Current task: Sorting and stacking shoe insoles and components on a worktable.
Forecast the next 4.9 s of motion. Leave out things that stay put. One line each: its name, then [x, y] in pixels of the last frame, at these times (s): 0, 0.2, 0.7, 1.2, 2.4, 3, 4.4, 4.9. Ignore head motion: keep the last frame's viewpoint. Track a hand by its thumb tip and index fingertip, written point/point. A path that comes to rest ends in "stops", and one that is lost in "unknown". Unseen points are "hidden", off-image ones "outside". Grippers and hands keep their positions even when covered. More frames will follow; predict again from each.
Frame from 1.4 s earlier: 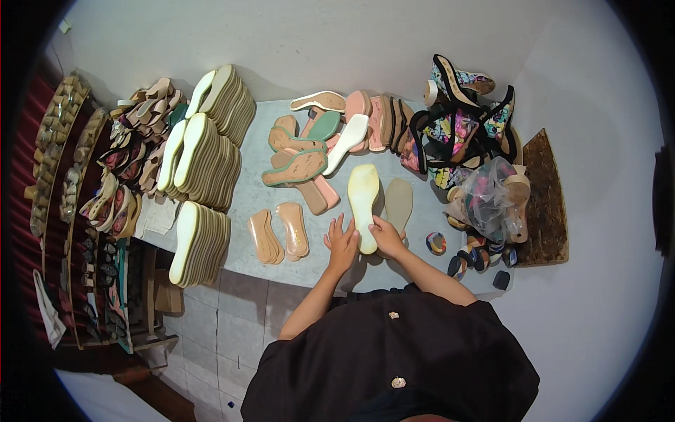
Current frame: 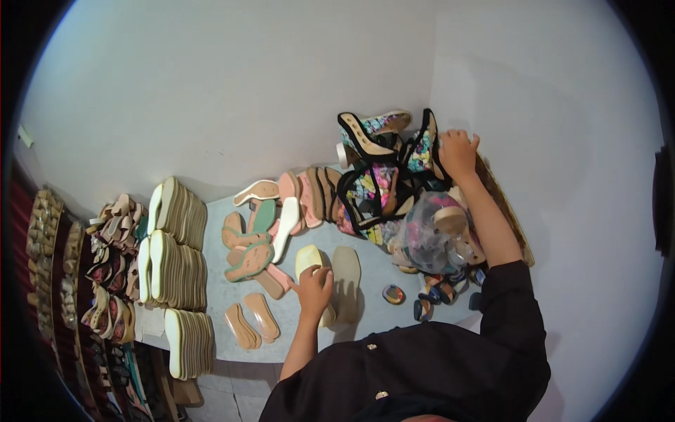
cream insole with yellowed edge: hidden hidden [443, 148] [389, 183] [318, 274] [315, 279] [311, 271] [311, 271]
mottled cream insole: hidden hidden hidden hidden hidden hidden [415, 214] [354, 210]
left hand: [330, 275]/[327, 270] [326, 275]/[325, 270] [331, 274]/[331, 270] [346, 288]/[330, 267] [320, 304]/[315, 289] [326, 312]/[313, 293] [337, 306]/[335, 288] [334, 300]/[329, 282]
right hand: [444, 149]/[442, 143] [449, 166]/[449, 159] [452, 161]/[454, 153] [398, 204]/[409, 197] [329, 314]/[336, 300] [330, 315]/[334, 299] [421, 209]/[422, 207] [395, 206]/[401, 201]

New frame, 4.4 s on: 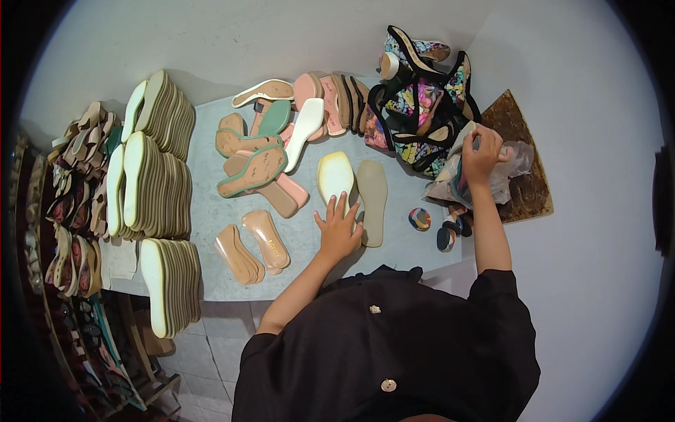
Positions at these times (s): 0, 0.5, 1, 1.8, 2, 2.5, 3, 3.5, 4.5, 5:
mottled cream insole: [465, 137] [430, 114] [307, 185] [339, 194] [338, 195] [339, 194] [331, 196] [317, 208] [321, 244] [322, 237]
small stack of cream insoles: [340, 200] [340, 200] [340, 200] [340, 200] [340, 200] [340, 200] [338, 201] [328, 202] [323, 227] [323, 221]
left hand: [359, 227]/[357, 206] [359, 219]/[353, 198] [294, 197]/[278, 188] [326, 201]/[316, 189] [327, 201]/[316, 189] [327, 197]/[310, 184] [324, 202]/[314, 197] [280, 206]/[266, 194] [312, 237]/[293, 201] [309, 240]/[288, 195]
right hand: [472, 134]/[474, 133] [477, 120]/[483, 116] [354, 234]/[359, 207] [339, 252]/[354, 215] [339, 252]/[354, 215] [341, 231]/[360, 205] [329, 219]/[346, 206] [337, 235]/[352, 200] [349, 245]/[338, 208] [349, 237]/[341, 201]

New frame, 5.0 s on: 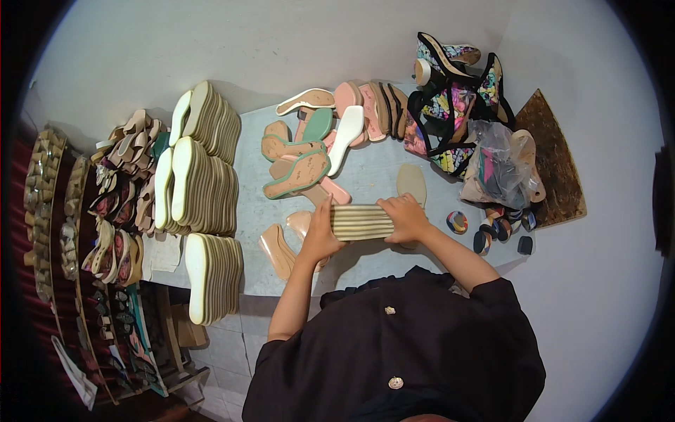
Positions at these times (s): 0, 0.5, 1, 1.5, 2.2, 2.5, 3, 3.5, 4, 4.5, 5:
mottled cream insole: [362, 237] [378, 203] [347, 221] [332, 241] [164, 331] [156, 328] [177, 282] [185, 272] [193, 268] [206, 262] [202, 264]
small stack of cream insoles: [363, 222] [378, 208] [345, 224] [332, 244] [163, 336] [155, 332] [177, 286] [185, 274] [193, 270] [207, 265] [204, 266]
grey-beige insole: [411, 191] [411, 191] [411, 204] [406, 200] [306, 208] [206, 266] [201, 278] [203, 274] [209, 274] stops
left hand: [350, 240]/[330, 197] [375, 232]/[368, 208] [348, 245]/[336, 229] [335, 267]/[324, 249] [181, 362]/[172, 338] [164, 349]/[167, 333] [175, 298]/[188, 290] [179, 284]/[194, 280] [188, 279]/[200, 277] [200, 278]/[208, 270] [199, 278]/[196, 264]
right hand: [388, 239]/[380, 203] [377, 228]/[375, 209] [402, 213]/[420, 196] [404, 213]/[420, 191] [323, 220]/[344, 198] [230, 264]/[233, 242] [218, 274]/[222, 258] [221, 274]/[223, 259] stops

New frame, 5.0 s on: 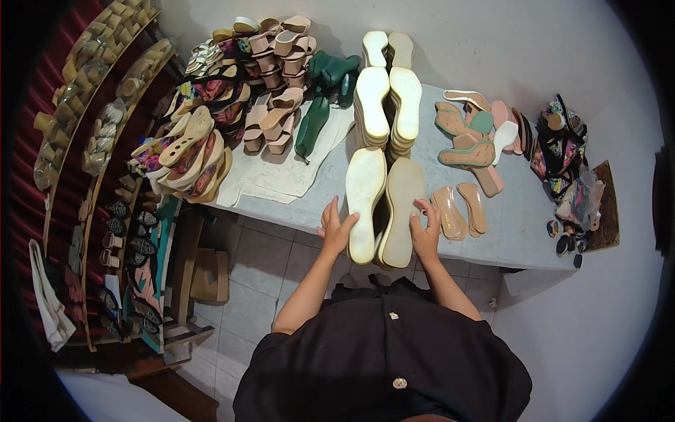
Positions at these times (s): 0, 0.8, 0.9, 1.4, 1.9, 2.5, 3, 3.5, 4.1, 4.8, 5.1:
left hand: [357, 215]/[339, 201] [380, 208]/[373, 183] [380, 208]/[373, 183] [378, 204]/[372, 179] [372, 204]/[369, 176] [370, 203]/[372, 180] [465, 247]/[470, 219] [513, 252]/[520, 236] [534, 211]/[530, 212] [470, 223]/[460, 205] [482, 221]/[475, 204]
right hand: [412, 217]/[415, 205] [388, 211]/[405, 185] unknown

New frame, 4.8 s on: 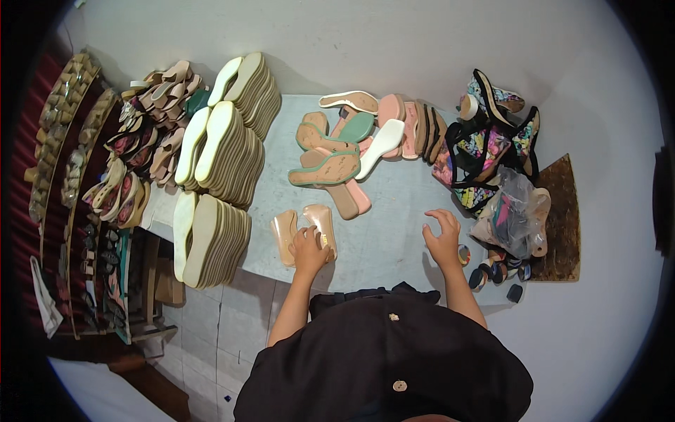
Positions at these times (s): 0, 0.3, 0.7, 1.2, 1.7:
left hand: [329, 247]/[316, 228] [343, 246]/[333, 227] [364, 227]/[358, 211] [367, 221]/[364, 208] [390, 220]/[391, 207]
right hand: [427, 229]/[428, 217] [430, 222]/[432, 207] [495, 198]/[512, 178] [501, 223]/[503, 216] [464, 228]/[462, 222]

